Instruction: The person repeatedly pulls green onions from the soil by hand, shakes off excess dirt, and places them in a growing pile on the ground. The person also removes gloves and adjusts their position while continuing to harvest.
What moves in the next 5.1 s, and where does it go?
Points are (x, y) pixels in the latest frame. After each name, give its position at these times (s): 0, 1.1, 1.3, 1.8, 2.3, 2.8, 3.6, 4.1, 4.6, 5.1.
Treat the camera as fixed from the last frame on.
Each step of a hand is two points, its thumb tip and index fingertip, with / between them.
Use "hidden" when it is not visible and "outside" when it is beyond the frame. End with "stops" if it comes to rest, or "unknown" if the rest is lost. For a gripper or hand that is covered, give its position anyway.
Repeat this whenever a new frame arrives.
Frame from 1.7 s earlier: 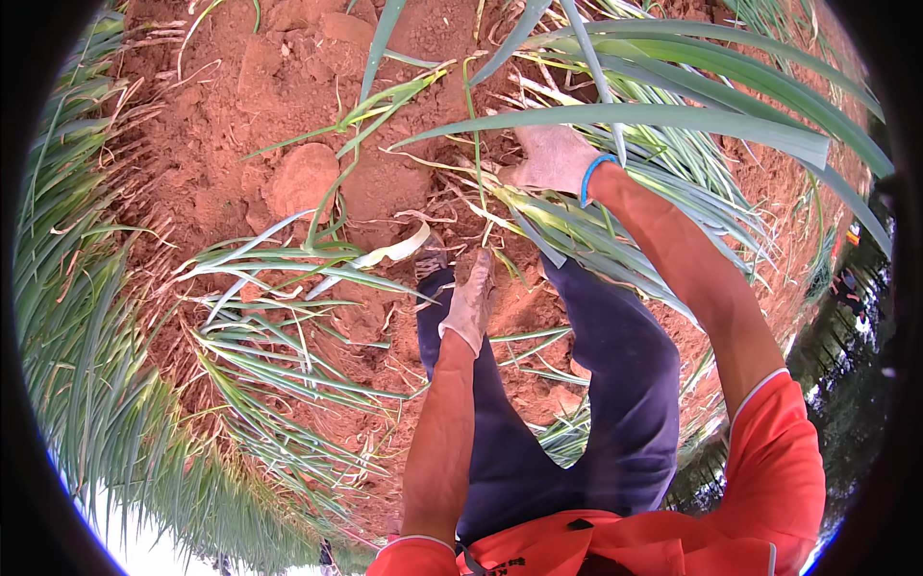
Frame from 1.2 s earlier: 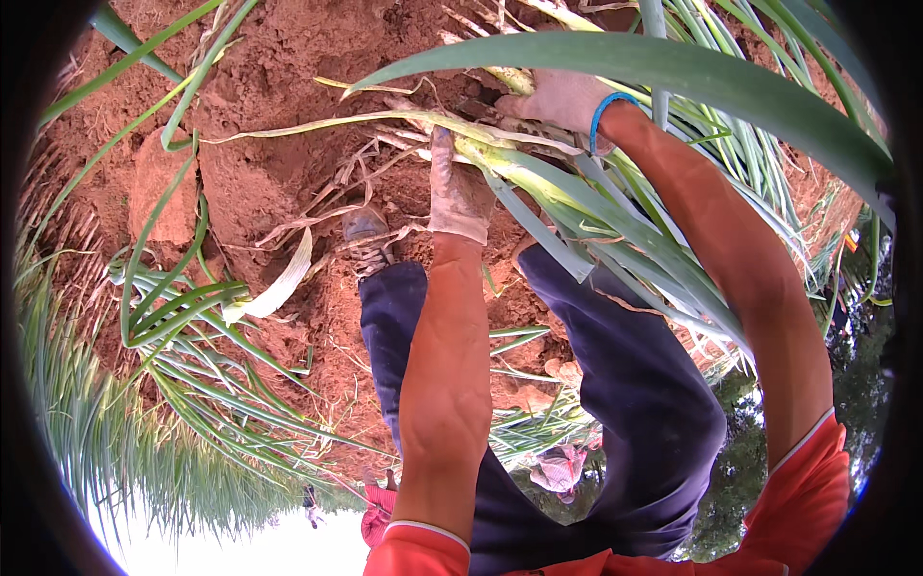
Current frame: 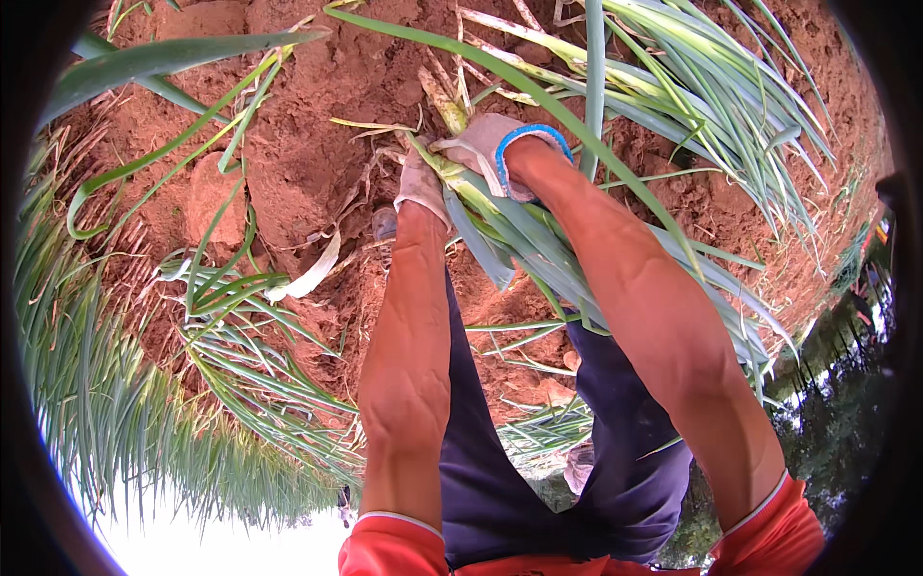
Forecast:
bunch of green onions: (512, 219) (589, 179) (565, 213) (565, 319) (702, 362) (731, 313) (760, 251) stops
thin pale onion stalk: hidden hidden hidden hidden hidden hidden (398, 166) (756, 273) hidden hidden
left hand: (418, 131)/(444, 131) (454, 108)/(486, 105) (423, 139)/(456, 137) (461, 266)/(495, 253) (798, 475)/(797, 451) (742, 399)/(739, 380) (431, 322)/(432, 305) (341, 340)/(314, 296) (292, 114)/(258, 98) (671, 150)/(642, 151)
right hand: (442, 151)/(459, 152) (518, 113)/(527, 114) (485, 150)/(493, 150) (535, 337)/(539, 319) (790, 496)/(791, 471) unknown

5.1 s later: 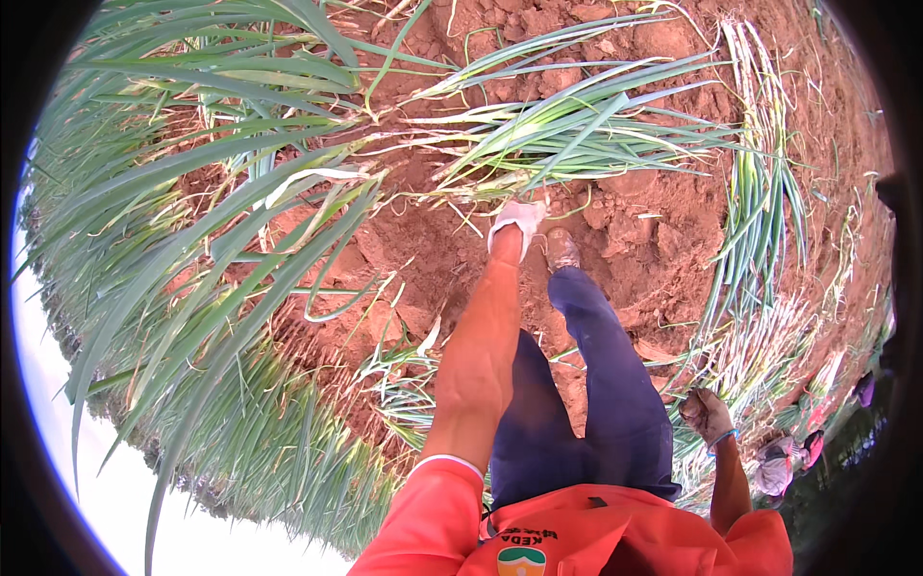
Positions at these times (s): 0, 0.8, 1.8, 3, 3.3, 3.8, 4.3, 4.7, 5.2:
bunch of green onions: (555, 137) (555, 137) (555, 137) (555, 137) (539, 136) (525, 147) (524, 202) (521, 216) (531, 195)
left hand: (546, 212)/(540, 220) (387, 409)/(398, 410) (402, 383)/(405, 378) (451, 232)/(469, 227) (467, 178)/(477, 171) (441, 165)/(458, 153) (449, 190)/(461, 183) (459, 202)/(470, 198) (476, 184)/(484, 180)
right hand: (706, 392)/(699, 402) (725, 308)/(717, 284) (391, 406)/(402, 361) (457, 190)/(453, 156) (461, 146)/(474, 120) (461, 158)/(469, 155) (458, 194)/(471, 192) (455, 211)/(471, 207) (463, 185)/(490, 181)

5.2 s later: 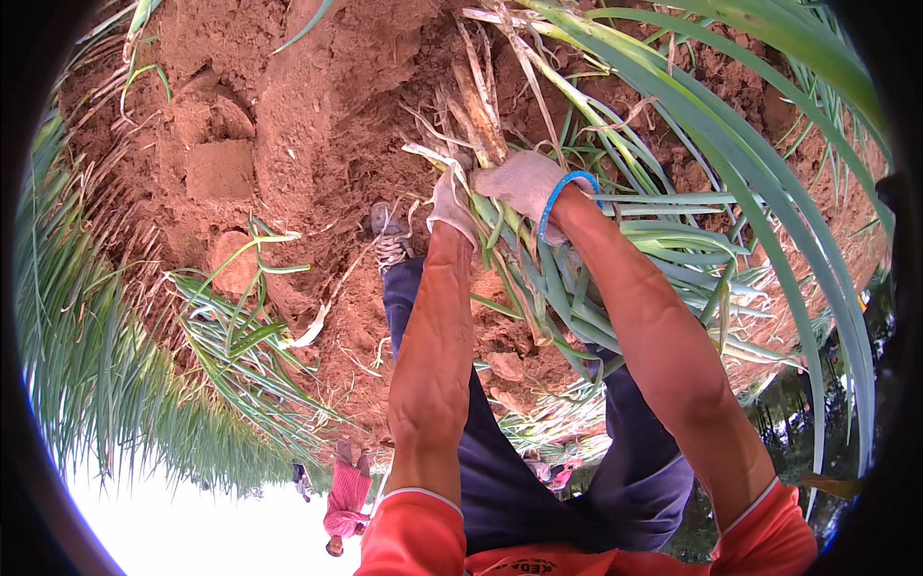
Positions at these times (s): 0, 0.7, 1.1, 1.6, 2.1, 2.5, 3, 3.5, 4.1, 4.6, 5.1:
bunch of green onions: (541, 230) (557, 211) (564, 202) (535, 237) (555, 275) (621, 365) (711, 462) (698, 351) stops
small onion stem scrap: hidden hidden hidden hidden hidden hidden hidden hidden (485, 247) (435, 180) (387, 166)
left hand: (480, 150)/(494, 153) (409, 131)/(435, 122) (435, 116)/(453, 110) (435, 133)/(451, 131) (456, 210)/(499, 207) (687, 541)/(712, 472) (738, 556)/(728, 528) (171, 495)/(186, 492) (355, 535)/(359, 533) (276, 276)/(259, 245) (335, 260)/(321, 237)
right hand: (496, 176)/(523, 188) (497, 166)/(496, 164) (487, 136)/(503, 117) (462, 195)/(446, 191) (525, 321)/(499, 302) outside/(643, 566) (743, 549)/(754, 527) (666, 460)/(663, 451) (576, 292)/(570, 272) (443, 208)/(445, 204) (356, 192)/(358, 204)

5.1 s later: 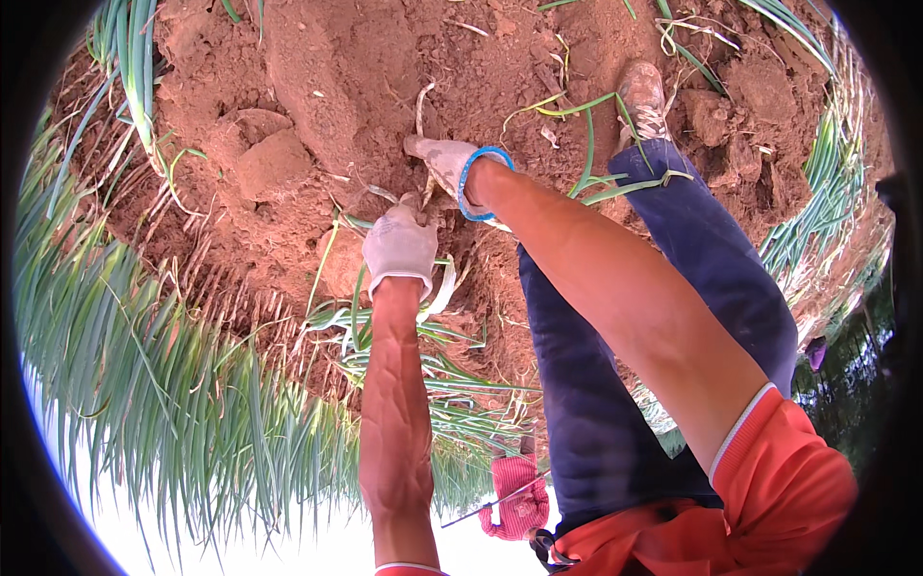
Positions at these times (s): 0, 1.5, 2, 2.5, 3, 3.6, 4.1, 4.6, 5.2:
left hand: (426, 224)/(402, 212) (372, 443)/(383, 441) (447, 507)/(450, 497) (401, 463)/(404, 454) (256, 380)/(268, 372) (216, 335)/(227, 332) (467, 426)/(466, 409) (574, 401)/(585, 385) (377, 117)/(396, 111)
right hand: (409, 151)/(426, 167) (896, 277)/(885, 268) (885, 248)/(876, 221) unknown

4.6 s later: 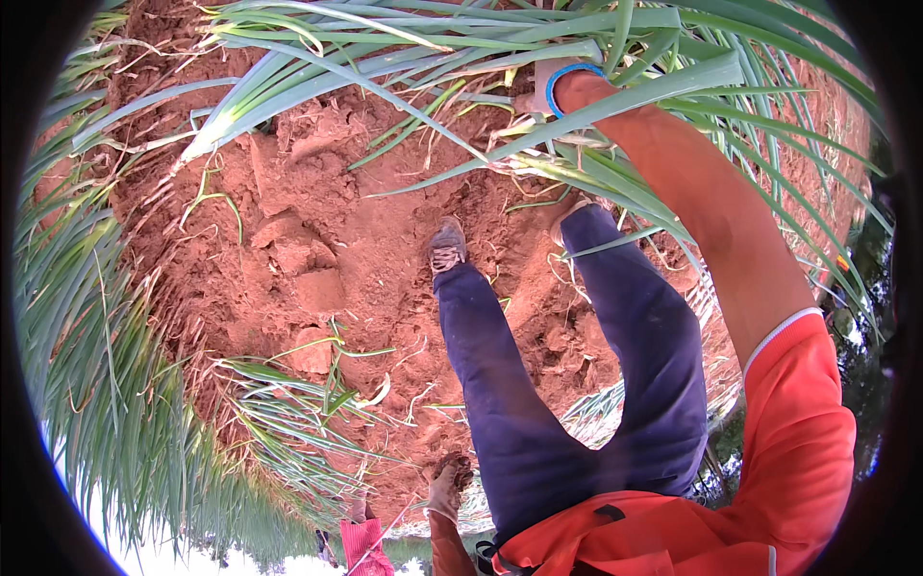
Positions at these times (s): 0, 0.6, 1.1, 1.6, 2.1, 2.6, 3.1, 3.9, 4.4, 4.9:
bunch of green onions: (606, 176) (606, 176) (606, 176) (606, 176) (583, 197) (576, 194) (554, 225) (714, 390) (743, 436) (780, 420)
left hand: (451, 460)/(456, 454) (452, 348)/(450, 336) (531, 282)/(527, 274) (471, 212)/(488, 206) (468, 162)/(489, 150) (492, 123)/(499, 125) (486, 140)/(488, 134) (681, 263)/(682, 264) (766, 439)/(751, 427) (383, 302)/(404, 314)
right hand: (534, 83)/(549, 55) (571, 145)/(565, 114) (605, 52)/(608, 52) (601, 118)/(587, 88) (556, 116)/(540, 124) (540, 148)/(530, 157) (530, 167)/(539, 167) (705, 337)/(696, 330) (763, 453)/(775, 446) (781, 353)/(772, 334)

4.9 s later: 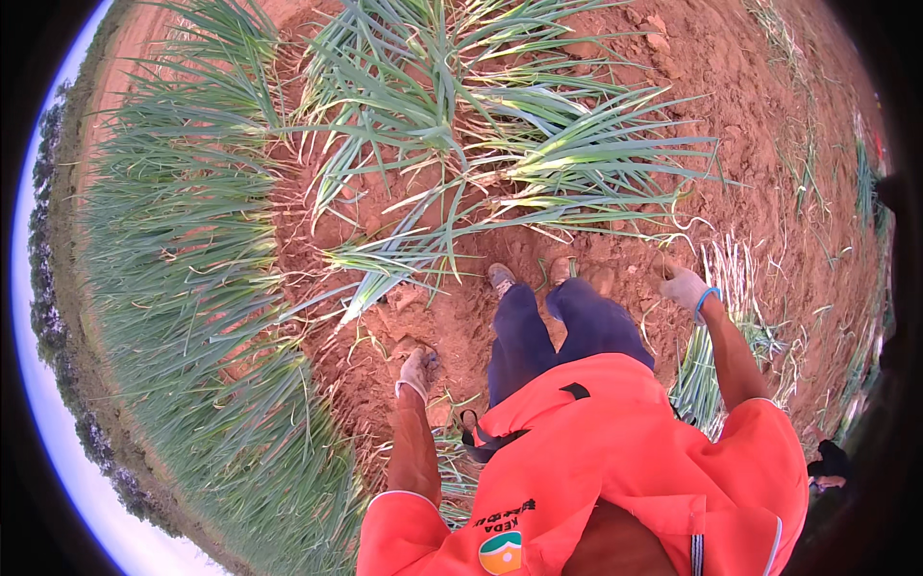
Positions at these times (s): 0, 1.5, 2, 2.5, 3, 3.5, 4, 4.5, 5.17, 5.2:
bunch of green onions: (577, 209) (524, 192) (517, 212) (530, 217) (638, 206) (785, 301) (746, 259) hidden hidden hidden
bunch of green onions: (418, 122) (418, 122) (418, 122) (418, 122) (418, 122) (418, 122) (418, 122) (418, 122) (417, 105) (425, 99)
left hand: (420, 347)/(430, 350) (473, 204)/(488, 203) (471, 217)/(482, 214) (479, 218)/(495, 221) (572, 207)/(587, 214) (733, 316)/(714, 323) (438, 246)/(439, 251) (433, 332)/(442, 332) (471, 350)/(479, 349) (488, 361)/(496, 360)
right hand: (656, 283)/(661, 273) (496, 187)/(501, 180) (494, 218)/(496, 216) (502, 226)/(508, 230) (605, 229)/(606, 216) (791, 338)/(804, 307) (668, 233)/(675, 216) (527, 167)/(532, 150) (408, 154)/(397, 145) (413, 143)/(403, 135)

